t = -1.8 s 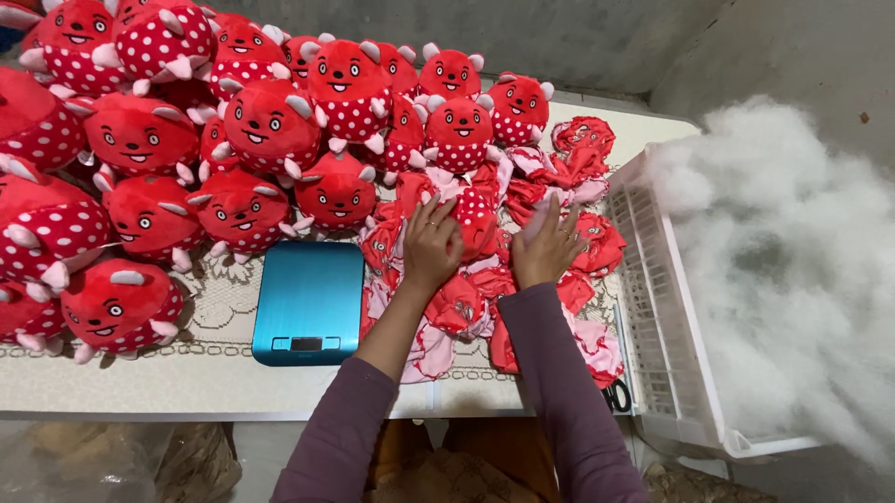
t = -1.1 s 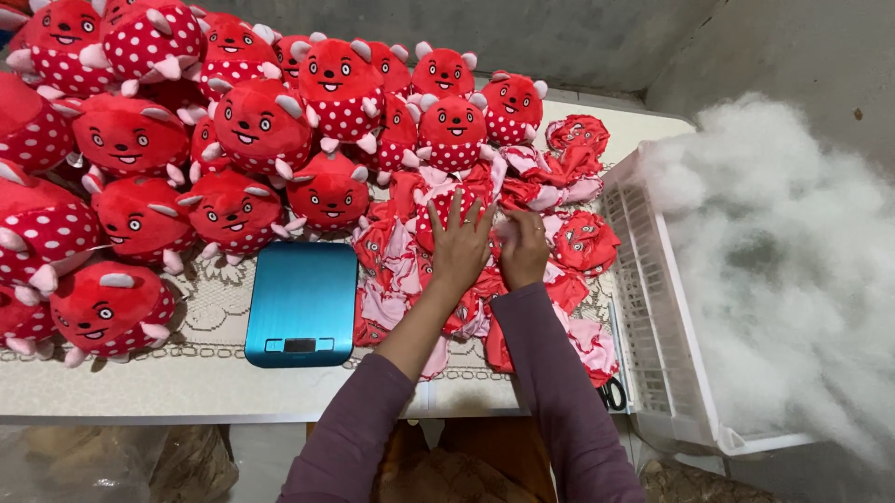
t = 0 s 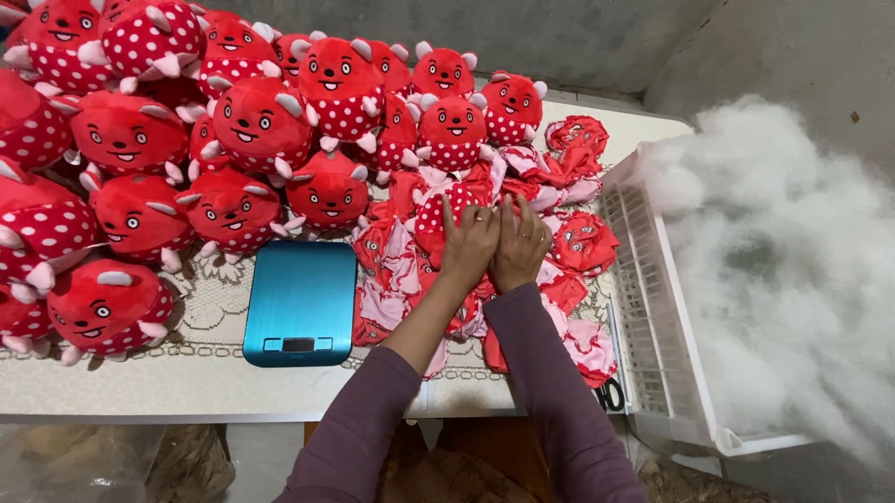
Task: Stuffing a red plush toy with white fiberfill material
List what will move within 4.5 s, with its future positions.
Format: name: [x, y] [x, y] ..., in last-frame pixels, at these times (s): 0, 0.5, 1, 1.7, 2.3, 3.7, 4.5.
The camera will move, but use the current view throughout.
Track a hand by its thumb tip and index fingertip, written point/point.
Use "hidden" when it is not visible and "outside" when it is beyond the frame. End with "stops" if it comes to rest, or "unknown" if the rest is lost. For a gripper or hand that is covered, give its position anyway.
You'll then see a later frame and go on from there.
red polka-dot plush toy shell: [442, 218] [441, 216] [465, 212] [459, 208] stops
wad of white fiberfill: [498, 224] [501, 230] [523, 222] [530, 232] stops
left hand: [492, 222]/[500, 207] [490, 227]/[488, 226] [467, 220]/[457, 217] [452, 241]/[449, 212] [442, 232]/[443, 198] [450, 235]/[454, 210] [459, 240]/[470, 220]
right hand: [500, 221]/[508, 196] [512, 222]/[512, 213] [503, 217]/[540, 203] [445, 238]/[440, 223] [459, 229]/[453, 220] [466, 221]/[454, 198] [471, 212]/[471, 189]

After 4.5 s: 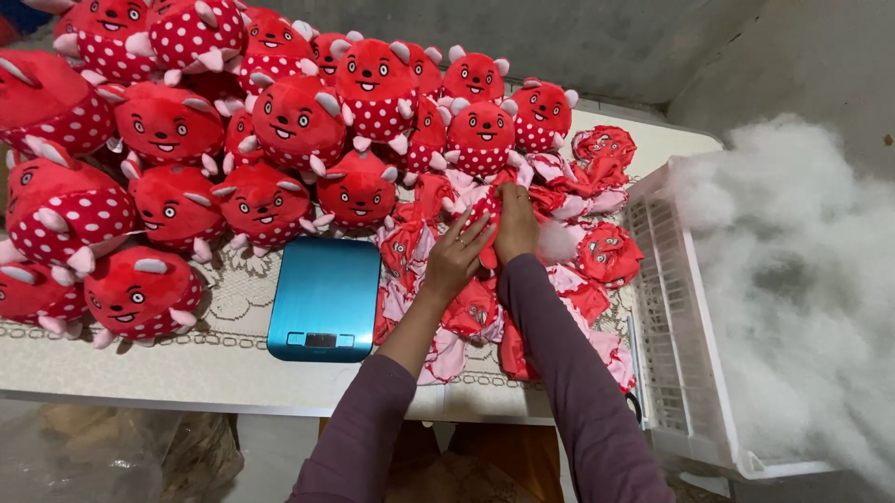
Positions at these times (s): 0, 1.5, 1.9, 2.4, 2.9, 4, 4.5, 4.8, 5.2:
wad of white fiberfill: [557, 242] [557, 242] [557, 242] [557, 242] [557, 242] [545, 240] [489, 248] [486, 247] [495, 237]
left hand: [484, 245]/[497, 226] [462, 232]/[470, 207] [464, 233]/[474, 208] [463, 235]/[473, 215] [472, 233]/[480, 214] [477, 239]/[492, 223] [493, 245]/[485, 216] [487, 244]/[479, 229] [482, 241]/[477, 225]
right hand: [497, 218]/[498, 195] [488, 229]/[473, 199] [485, 230]/[479, 185] [486, 218]/[481, 210] [490, 238]/[483, 206] [536, 247]/[531, 219] [478, 267]/[496, 260] [469, 268]/[471, 253] [509, 242]/[504, 226]

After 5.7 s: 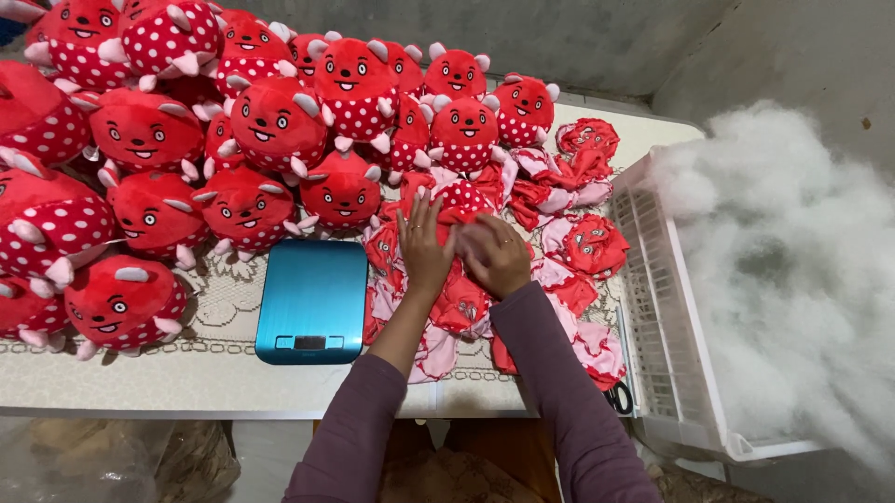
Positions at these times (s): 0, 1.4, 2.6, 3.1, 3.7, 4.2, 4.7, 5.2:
left hand: [452, 226]/[442, 198] [460, 223]/[456, 205] [457, 232]/[449, 227] [457, 232]/[451, 227] [463, 231]/[459, 229] [471, 236]/[467, 233] [457, 228]/[451, 229] [463, 233]/[460, 235]
right hand: [467, 245]/[467, 227] [481, 230]/[484, 221] [482, 233]/[489, 233] [463, 241]/[459, 230] [469, 226]/[471, 217] [481, 221]/[479, 218] [476, 247]/[476, 219] [475, 224]/[472, 204]

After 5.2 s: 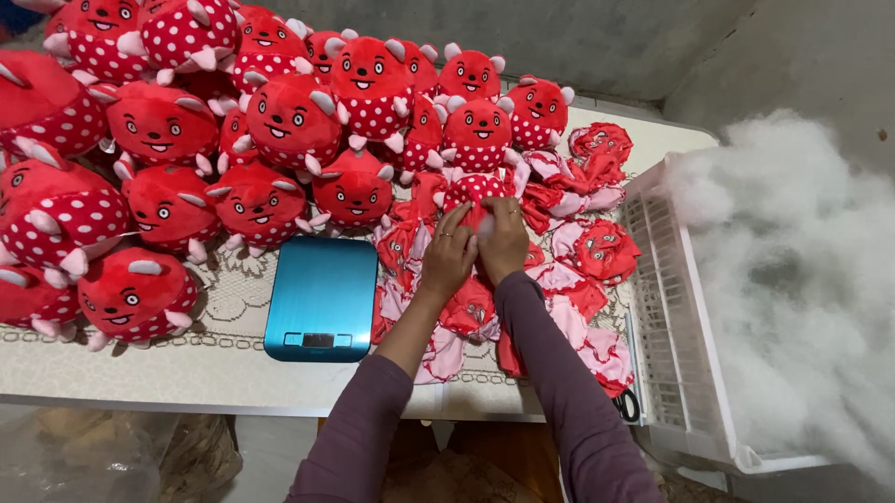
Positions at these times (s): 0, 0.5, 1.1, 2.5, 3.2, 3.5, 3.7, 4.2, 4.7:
left hand: [475, 234]/[471, 235] [474, 233]/[468, 232] [464, 227]/[460, 229] [478, 234]/[475, 235] [480, 246]/[483, 224] [464, 236]/[467, 205] [467, 239]/[476, 213] [458, 240]/[469, 208] [450, 230]/[452, 196]
right hand: [486, 225]/[484, 205] [487, 241]/[484, 229] [482, 239]/[473, 208] [480, 199]/[478, 181] [491, 217]/[481, 182] [487, 228]/[468, 197] [484, 214]/[476, 198] [481, 221]/[475, 189] [481, 221]/[496, 212]

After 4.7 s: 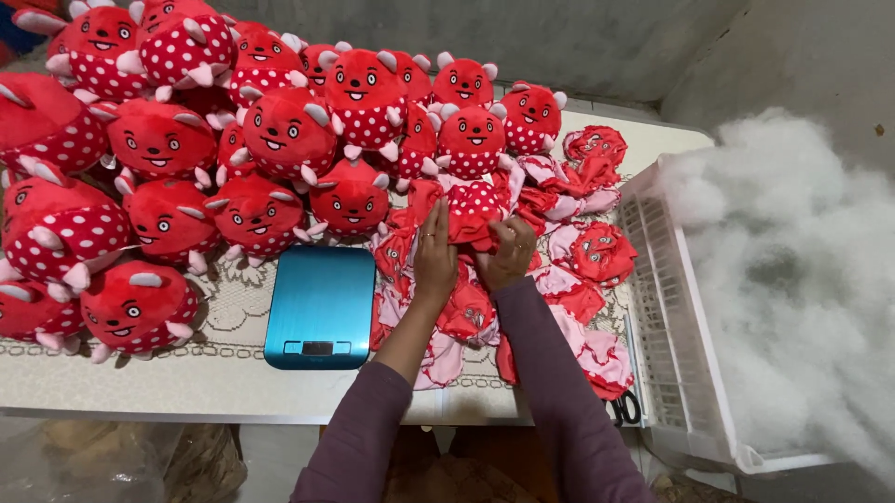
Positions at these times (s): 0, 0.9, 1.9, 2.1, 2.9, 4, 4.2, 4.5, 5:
left hand: [445, 236]/[446, 202] [468, 241]/[468, 250] [468, 237]/[469, 219] [473, 239]/[478, 220] [480, 245]/[486, 239] [473, 240]/[477, 229] [467, 238]/[472, 227] [472, 244]/[477, 232] [471, 241]/[473, 236]
right hand: [476, 227]/[491, 217] [479, 240]/[467, 219] [480, 229]/[473, 211] [485, 226]/[480, 222] [485, 234]/[480, 222] [484, 231]/[483, 222] [487, 228]/[486, 230] [490, 231]/[483, 220] [477, 229]/[475, 210]

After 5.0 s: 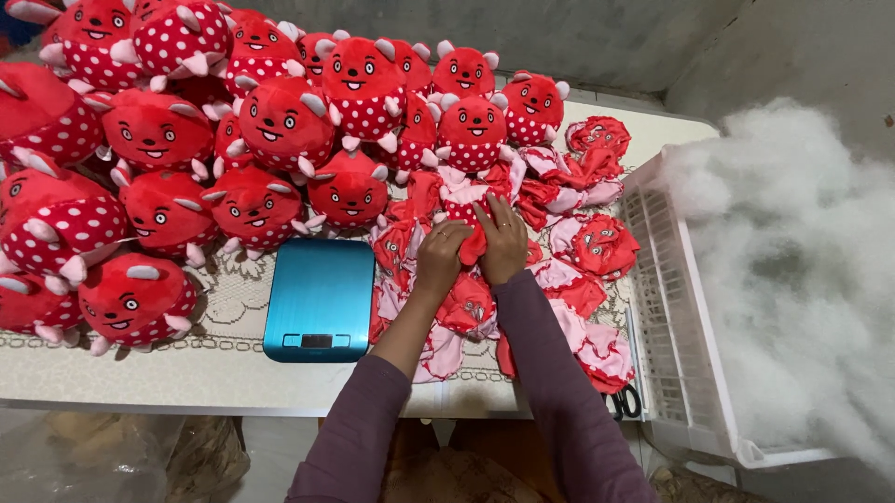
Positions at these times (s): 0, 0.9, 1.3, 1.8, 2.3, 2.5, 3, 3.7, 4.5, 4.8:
left hand: [471, 235]/[473, 230] [486, 247]/[474, 217] [454, 241]/[465, 207] [467, 232]/[468, 207] [468, 230]/[470, 209] [467, 223]/[472, 203] [624, 240]/[627, 215] [688, 272]/[711, 242] [732, 286]/[735, 280] [725, 274]/[737, 269]
right hand: [477, 222]/[475, 203] [482, 234]/[475, 207] [476, 245]/[466, 206] [476, 228]/[475, 201] [479, 225]/[475, 204] [486, 218]/[479, 202] [655, 227]/[660, 211] [674, 285]/[728, 248] [733, 296]/[799, 260] [726, 331]/[815, 274]

